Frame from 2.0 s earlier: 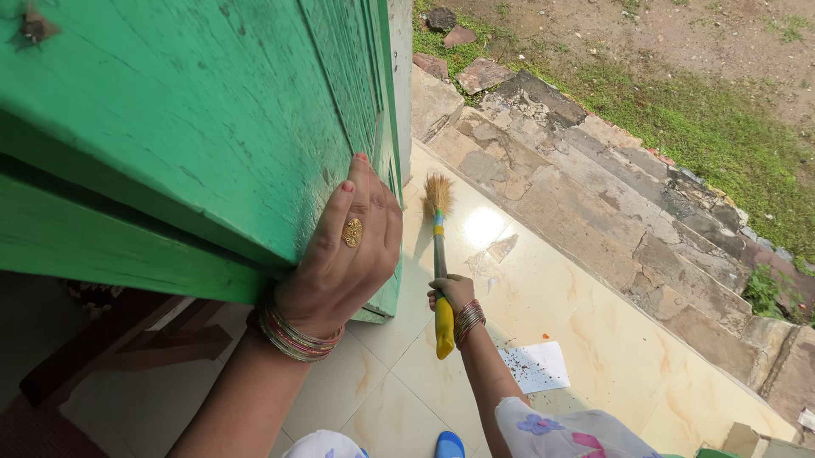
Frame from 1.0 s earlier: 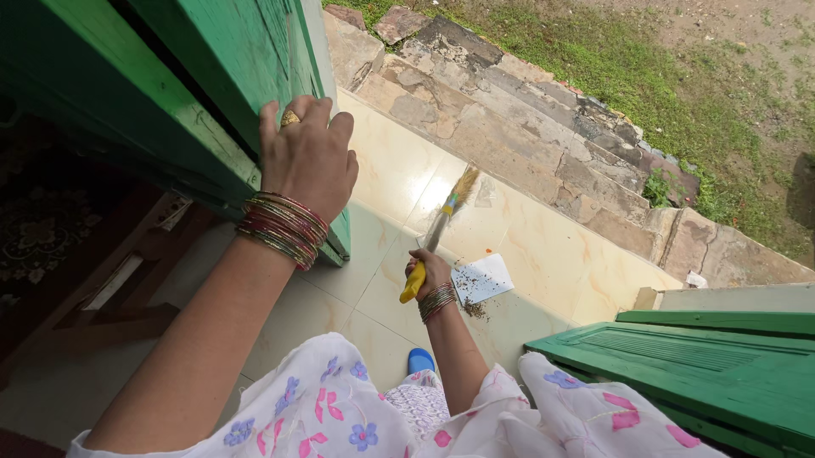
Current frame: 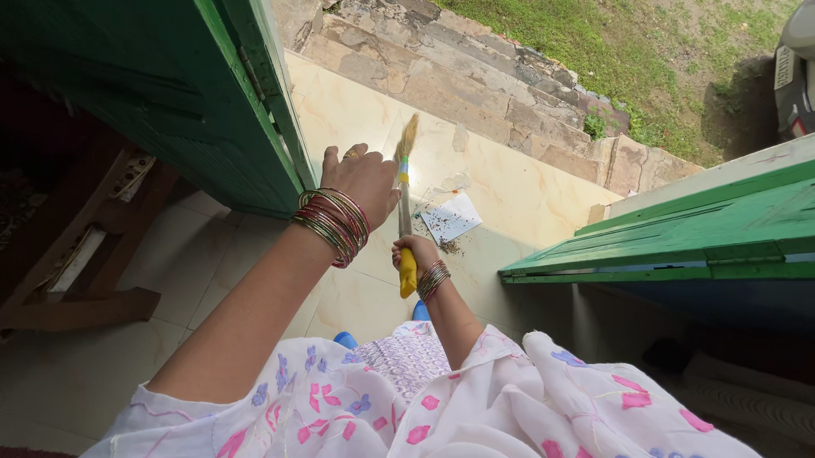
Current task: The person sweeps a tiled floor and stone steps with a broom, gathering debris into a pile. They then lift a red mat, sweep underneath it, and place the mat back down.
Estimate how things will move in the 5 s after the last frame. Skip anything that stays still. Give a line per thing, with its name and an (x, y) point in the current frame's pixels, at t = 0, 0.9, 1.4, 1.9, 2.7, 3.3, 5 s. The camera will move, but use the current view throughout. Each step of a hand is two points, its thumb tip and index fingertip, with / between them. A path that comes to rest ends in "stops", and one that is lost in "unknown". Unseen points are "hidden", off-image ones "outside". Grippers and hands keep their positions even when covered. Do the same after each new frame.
grass broom with yellow handle: (405, 201) (475, 306) (464, 344) (430, 320) (492, 317) (533, 347) (571, 392)
pile of small debris: (447, 243) (447, 243) (447, 243) (447, 243) (447, 243) (467, 230) (487, 232)
left hand: (393, 194)/(386, 180) (549, 307)/(535, 287) (503, 307)/(486, 290) (483, 309)/(468, 286) (531, 316)/(515, 297) (560, 320)/(545, 298) unknown
right hand: (398, 242)/(399, 244) (486, 338)/(484, 332) (498, 383)/(492, 378) (438, 366)/(434, 353) (499, 382)/(497, 355) (555, 418)/(550, 386) (590, 448)/(573, 417)

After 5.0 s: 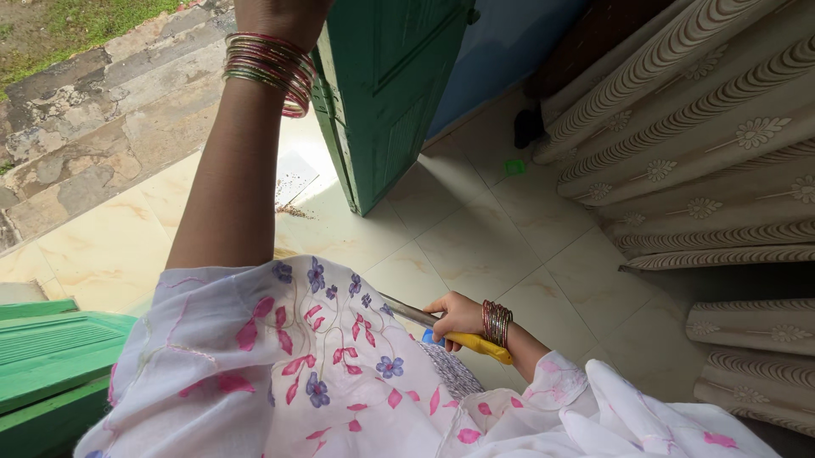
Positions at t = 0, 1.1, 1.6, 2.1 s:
grass broom with yellow handle: (397, 307) (504, 288) (514, 269) (528, 276)
right hand: (436, 339)/(423, 316) (538, 373)/(534, 349) (540, 346)/(539, 323) (554, 359)/(551, 326)

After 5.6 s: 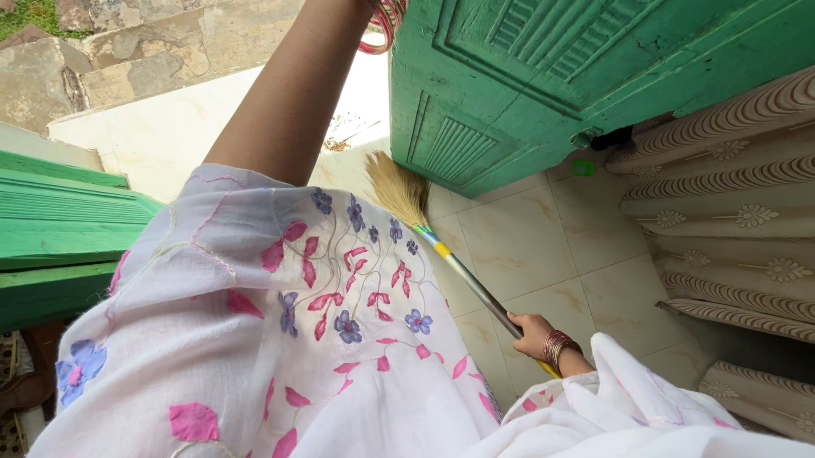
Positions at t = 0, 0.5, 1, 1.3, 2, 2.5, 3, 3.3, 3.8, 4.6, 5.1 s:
grass broom with yellow handle: (458, 266) (454, 282) (457, 286) (415, 219) (437, 149) (437, 114) (447, 63) (438, 5) (406, 107) (301, 227) (318, 281)
green folding wooden door: hidden hidden (654, 39) (659, 54) outside (551, 55) stops
pile of small debris: (336, 142) (336, 142) (336, 142) (327, 164) (330, 141) stops
right hand: (524, 342)/(511, 312) (525, 357)/(510, 325) (483, 338)/(478, 310) (518, 353)/(507, 312) (448, 243)/(449, 221) (433, 184)/(438, 172) (438, 99)/(442, 99) (448, 49)/(452, 47) (428, 145)/(429, 141) (362, 262)/(352, 249) (381, 294)/(367, 280)

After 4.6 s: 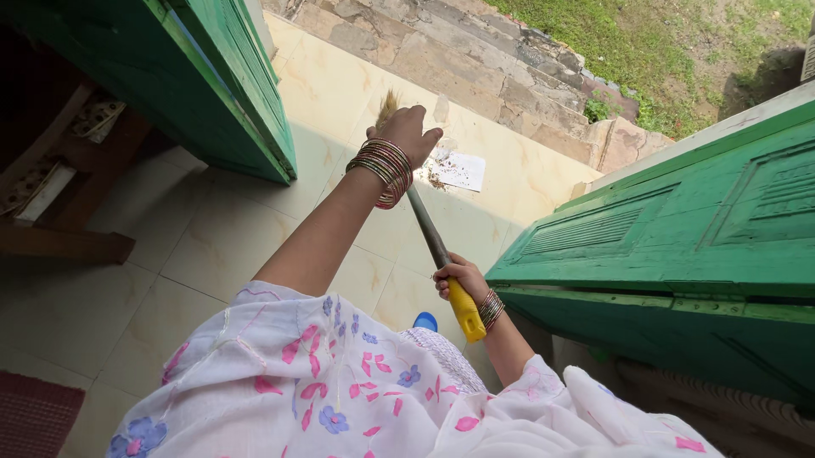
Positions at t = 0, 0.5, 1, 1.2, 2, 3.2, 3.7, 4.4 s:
grass broom with yellow handle: (420, 214) (383, 261) (449, 227) (410, 246) (455, 237) (429, 189) (365, 121) (454, 135)
left hand: (437, 133)/(420, 124) (419, 143)/(399, 132) (445, 138)/(424, 130) (464, 151)/(442, 147) (475, 150)/(452, 140) (442, 59)/(419, 56) (413, 10)/(399, 8) (424, 47)/(414, 37)
right hand: (442, 273)/(439, 258) (423, 309)/(415, 291) (468, 289)/(464, 266) (444, 304)/(435, 281) (479, 308)/(473, 283) (453, 231)/(449, 220) (383, 157)/(379, 150) (459, 154)/(453, 159)

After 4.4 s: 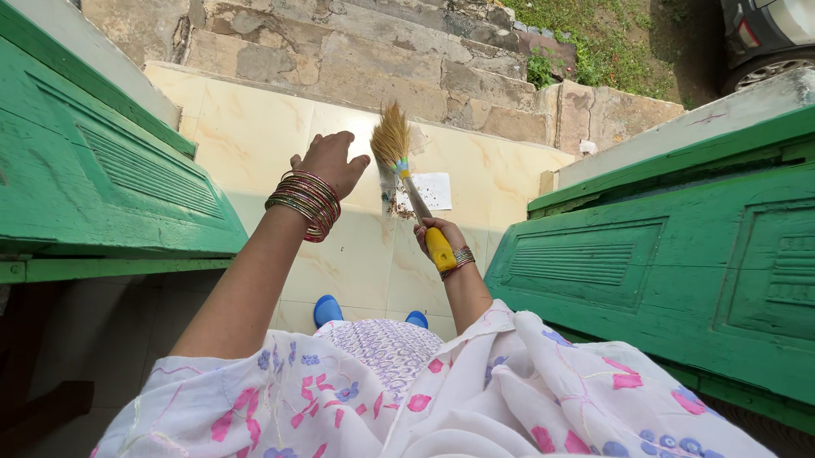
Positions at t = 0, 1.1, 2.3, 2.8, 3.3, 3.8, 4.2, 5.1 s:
grass broom with yellow handle: (415, 197) (409, 254) (347, 211) (454, 220) (416, 310) (483, 301) (470, 373) (500, 379)
pile of small debris: (400, 210) (400, 210) (400, 210) (400, 210) (400, 210) (442, 202) (433, 197) (433, 197)
left hand: (367, 161)/(350, 141) (457, 182)/(438, 163) (355, 142)/(334, 133) (406, 152)/(388, 144) (502, 240)/(478, 224) (517, 286)/(493, 267) (514, 298)/(491, 276) (477, 306)/(458, 289)
right hand: (427, 219)/(421, 222) (435, 307)/(429, 291) (376, 255)/(375, 238) (456, 275)/(458, 266) (458, 368)/(448, 340) (499, 363)/(495, 335) (516, 451)/(504, 415) outside/(537, 442)

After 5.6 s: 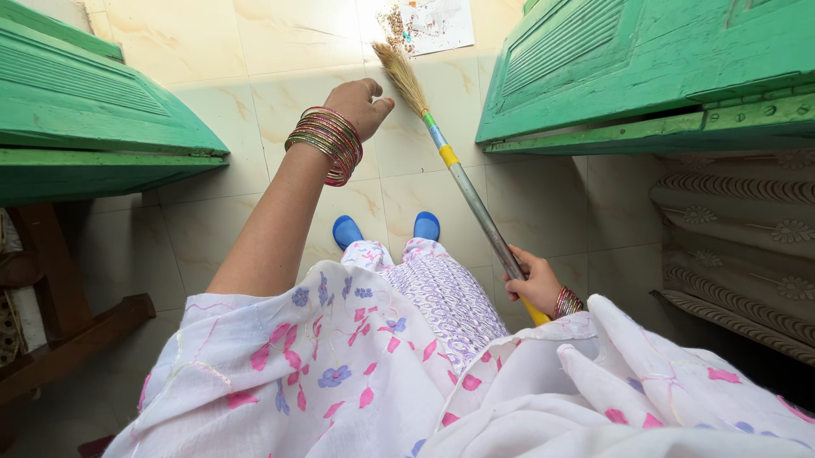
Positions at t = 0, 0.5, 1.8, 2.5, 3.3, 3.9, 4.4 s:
grass broom with yellow handle: (461, 179) (482, 152) (363, 110) outside outside outside outside
left hand: (388, 101)/(375, 94) (356, 12)/(348, 5) outside outside outside outside outside
right hand: (510, 286)/(506, 246) (493, 280)/(506, 239) (249, 146)/(282, 160) outside/(211, 10) outside outside outside

